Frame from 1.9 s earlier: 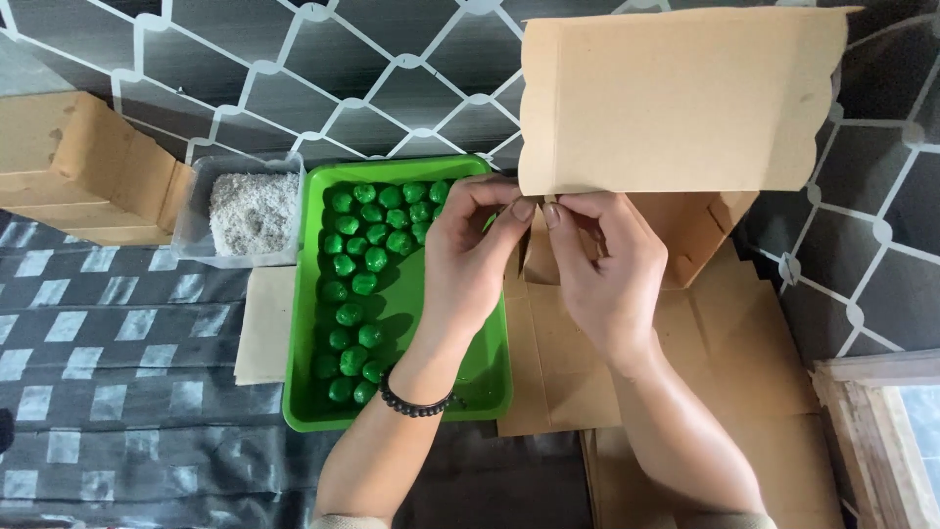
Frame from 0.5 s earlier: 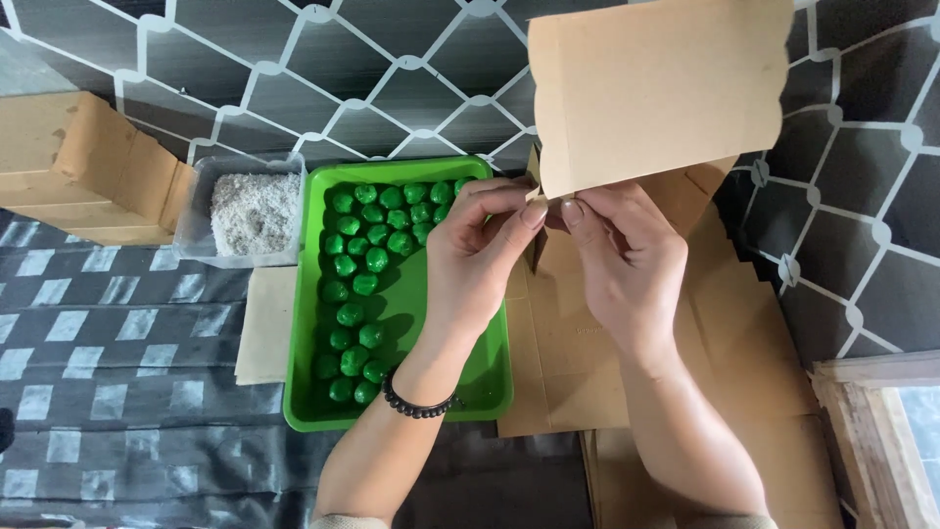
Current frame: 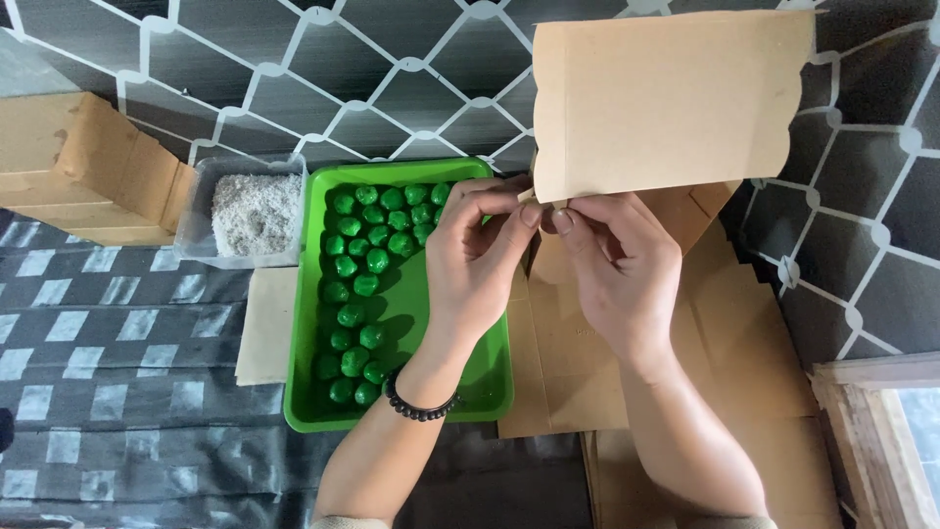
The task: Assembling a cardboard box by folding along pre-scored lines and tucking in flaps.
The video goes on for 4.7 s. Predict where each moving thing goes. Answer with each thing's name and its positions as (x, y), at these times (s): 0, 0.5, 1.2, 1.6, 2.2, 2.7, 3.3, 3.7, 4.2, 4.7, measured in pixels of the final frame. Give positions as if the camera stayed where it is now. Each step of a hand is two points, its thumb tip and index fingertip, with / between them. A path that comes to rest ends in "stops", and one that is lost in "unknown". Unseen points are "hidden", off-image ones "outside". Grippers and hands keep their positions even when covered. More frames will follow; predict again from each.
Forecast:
brown cardboard box with scalloped lid: (656, 150) (651, 150) (637, 144) (635, 149) (625, 149) (624, 145) (644, 147) (682, 170) (678, 169) (674, 168)

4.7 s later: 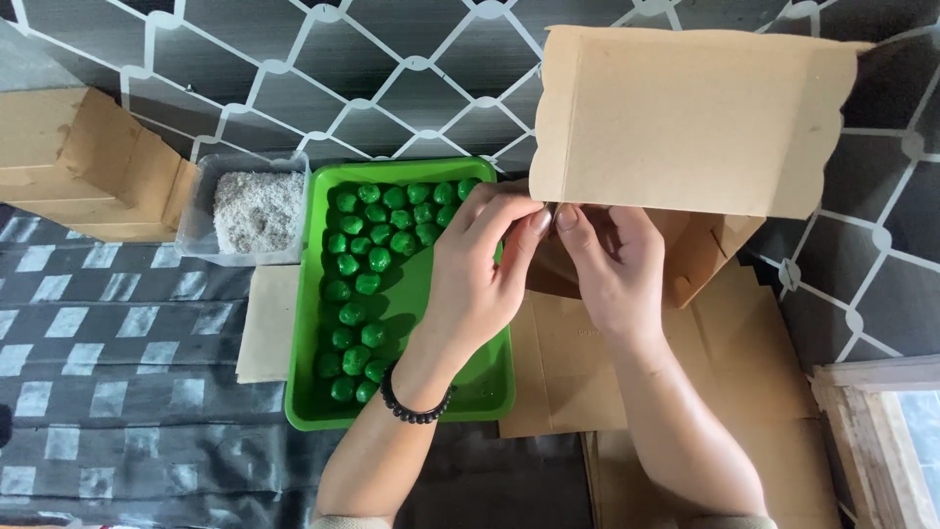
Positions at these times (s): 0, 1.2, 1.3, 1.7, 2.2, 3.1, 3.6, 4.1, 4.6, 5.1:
brown cardboard box with scalloped lid: (679, 169) (565, 158) (567, 164) (577, 205) (530, 210) (501, 214) (513, 214) (531, 204) (495, 211) (479, 221)
left hand: (536, 211)/(542, 213) (461, 194)/(444, 204) (454, 201)/(441, 207) (471, 198)/(440, 191) (555, 235)/(538, 222) (542, 221)/(524, 225) (548, 211)/(542, 203) (550, 219)/(547, 199) (574, 232)/(564, 214) (574, 229)/(567, 220)
right hand: (574, 214)/(573, 215) (696, 259)/(650, 262) (767, 203)/(853, 130) (652, 173)/(687, 105) (559, 226)/(553, 191) (572, 232)/(581, 230) (567, 225)/(575, 213) (586, 222)/(592, 219) (605, 212)/(607, 212) (604, 213)/(609, 217)

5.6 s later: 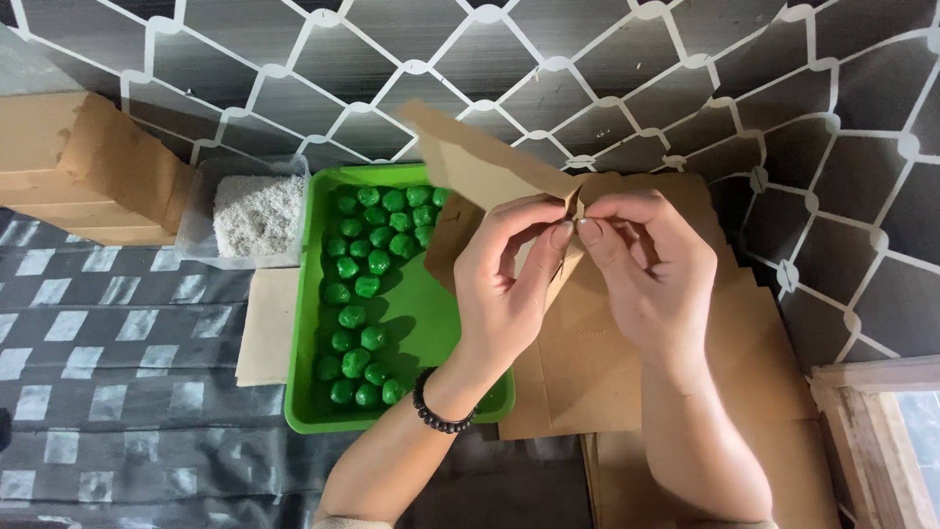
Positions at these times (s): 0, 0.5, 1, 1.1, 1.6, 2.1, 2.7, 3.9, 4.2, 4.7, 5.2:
brown cardboard box with scalloped lid: (496, 203) (516, 218) (517, 167) (527, 158) (529, 211) (481, 131) (509, 204) (487, 133) (452, 144) (534, 182) (521, 186)
left hand: (562, 226)/(557, 207) (551, 230)/(534, 203) (581, 275)/(591, 280) (579, 281)/(585, 295) (592, 288)/(572, 255) (544, 259)/(551, 262) (528, 299)/(543, 295) (550, 231)/(549, 242) (535, 219)/(532, 227) (589, 251)/(581, 257) (570, 246)/(559, 255)
right hand: (592, 218)/(594, 218) (555, 218)/(553, 205) (641, 298)/(655, 144) (699, 213)/(683, 119) (625, 178)/(644, 172) (625, 203)/(642, 195) (580, 223)/(575, 211) (584, 190)/(570, 166) (567, 191)/(562, 186) (612, 239)/(606, 228) (594, 246)/(583, 245)

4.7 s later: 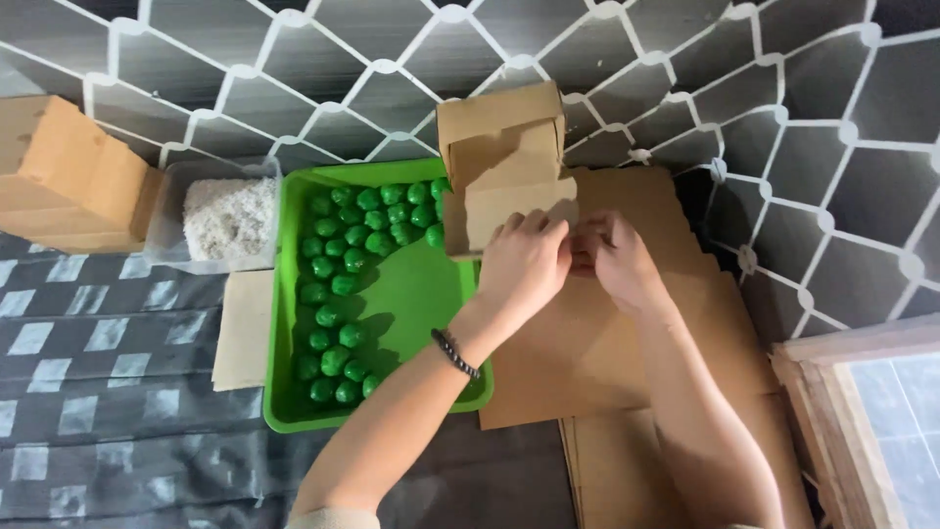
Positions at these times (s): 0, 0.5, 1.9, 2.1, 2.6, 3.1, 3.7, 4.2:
brown cardboard box with scalloped lid: (507, 176) (495, 181) (482, 179) (479, 177) (489, 169) stops
left hand: (563, 241)/(555, 247) (545, 237)/(534, 247) (556, 226)/(548, 234) (551, 231)/(546, 238) (562, 224)/(554, 231) (559, 225)/(557, 229) (563, 221)/(557, 226) (555, 226)/(562, 222)
right hand: (584, 229)/(578, 219) (567, 236)/(557, 236) (576, 221)/(566, 227) (569, 225)/(561, 230) (584, 223)/(574, 225) stops

